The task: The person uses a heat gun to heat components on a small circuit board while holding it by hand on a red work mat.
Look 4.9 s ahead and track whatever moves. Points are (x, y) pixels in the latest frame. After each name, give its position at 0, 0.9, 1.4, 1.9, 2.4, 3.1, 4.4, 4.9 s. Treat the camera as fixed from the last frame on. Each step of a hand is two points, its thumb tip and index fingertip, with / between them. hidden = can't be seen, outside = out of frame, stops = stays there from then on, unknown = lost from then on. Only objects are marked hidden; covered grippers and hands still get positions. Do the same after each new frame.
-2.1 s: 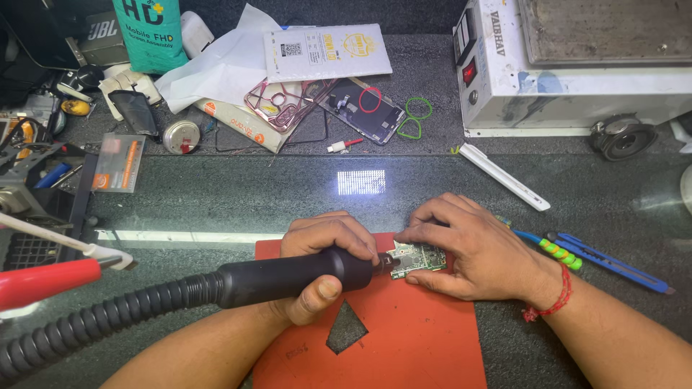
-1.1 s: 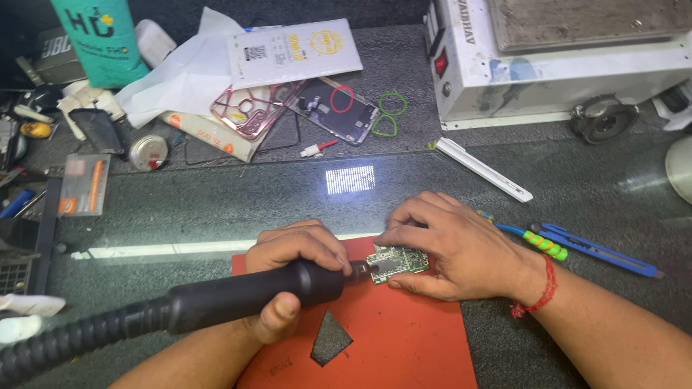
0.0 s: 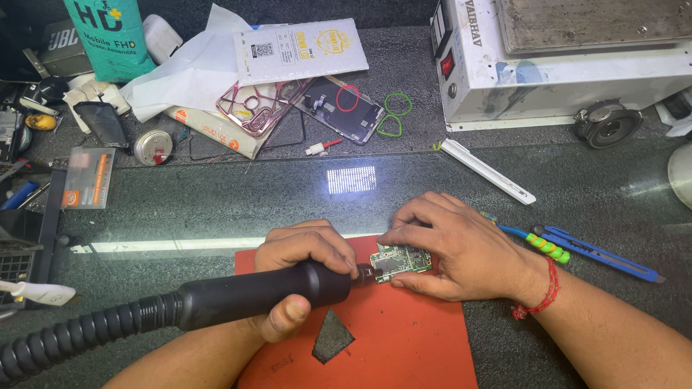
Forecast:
black heat gun with ribbed hose: (266, 292) (267, 296) (271, 311) (278, 307) (271, 305) (270, 311) stops
left hand: (301, 311)/(341, 275) (311, 302)/(340, 261) (314, 333)/(342, 283) (324, 327)/(350, 275) (318, 320)/(344, 265) (314, 328)/(343, 277) (322, 328)/(347, 272) (320, 328)/(346, 274)

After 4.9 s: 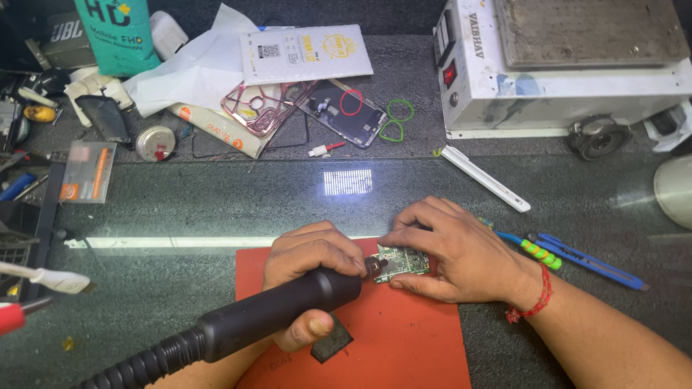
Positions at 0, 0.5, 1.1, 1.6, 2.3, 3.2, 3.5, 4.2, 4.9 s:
black heat gun with ribbed hose: (281, 309) (280, 306) (277, 306) (282, 300) (276, 303) (275, 298) (276, 297) (262, 275) (257, 277)
left hand: (328, 326)/(350, 275) (326, 322)/(348, 272) (318, 327)/(350, 276) (328, 318)/(352, 272) (315, 320)/(347, 277) (314, 320)/(348, 276) (317, 317)/(351, 272) (300, 290)/(334, 269) (300, 286)/(336, 266)

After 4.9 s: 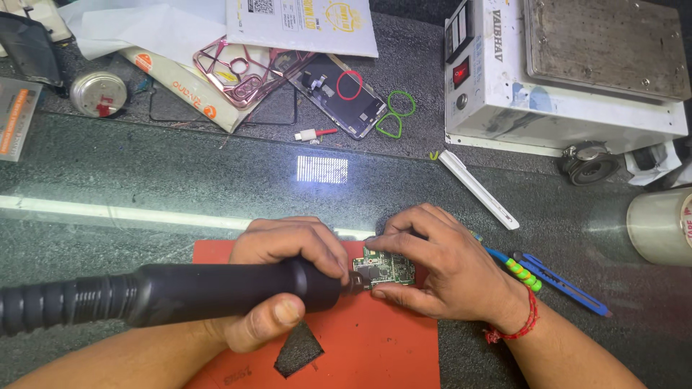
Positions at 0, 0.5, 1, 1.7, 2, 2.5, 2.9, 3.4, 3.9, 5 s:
black heat gun with ribbed hose: (238, 291) (247, 280) (248, 274) (244, 275) (242, 275) (247, 273) (241, 272) stops
left hand: (297, 312)/(328, 277) (293, 302)/(326, 275) (286, 294)/(324, 276) (286, 296)/(325, 272) (289, 295)/(327, 274) (294, 293)/(332, 273) (289, 290)/(324, 269) (285, 291)/(324, 270) (288, 295)/(325, 273) (285, 286)/(326, 268)

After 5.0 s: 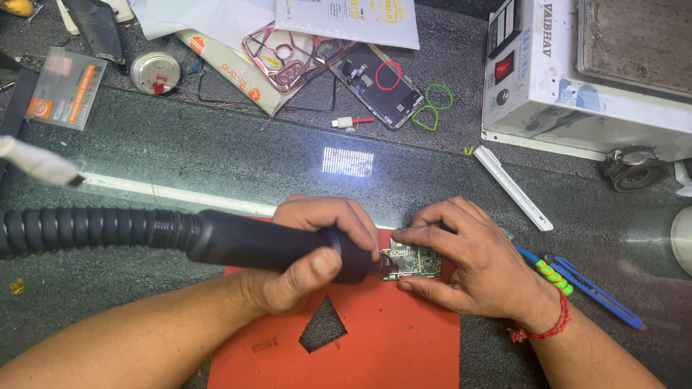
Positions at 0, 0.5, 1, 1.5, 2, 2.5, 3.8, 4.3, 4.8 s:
black heat gun with ribbed hose: (281, 247) (283, 252) (284, 261) (282, 261) (286, 261) (288, 265) (285, 264) stops
left hand: (329, 263)/(360, 253) (333, 273)/(360, 252) (340, 278)/(365, 252) (338, 279)/(364, 250) (342, 275)/(365, 245) (345, 275)/(365, 239) (339, 271)/(359, 237) (339, 276)/(362, 239) (329, 278)/(360, 242)
right hand: (404, 287)/(399, 238) (405, 286)/(399, 237) (405, 289)/(403, 242) (405, 288)/(405, 242) (406, 288)/(405, 242) (408, 289)/(405, 242) (408, 293)/(410, 242) stops

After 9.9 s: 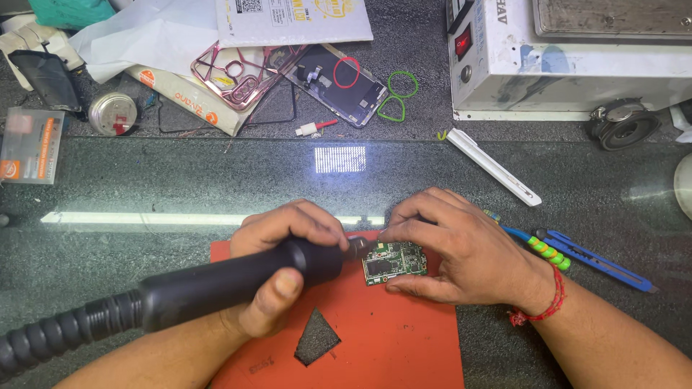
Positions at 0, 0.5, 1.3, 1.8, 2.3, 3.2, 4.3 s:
left hand: (294, 284)/(330, 242) (295, 287)/(328, 244) (299, 299)/(334, 251) (290, 280)/(331, 243) (297, 277)/(326, 237) (291, 285)/(331, 247) (297, 285)/(332, 243)

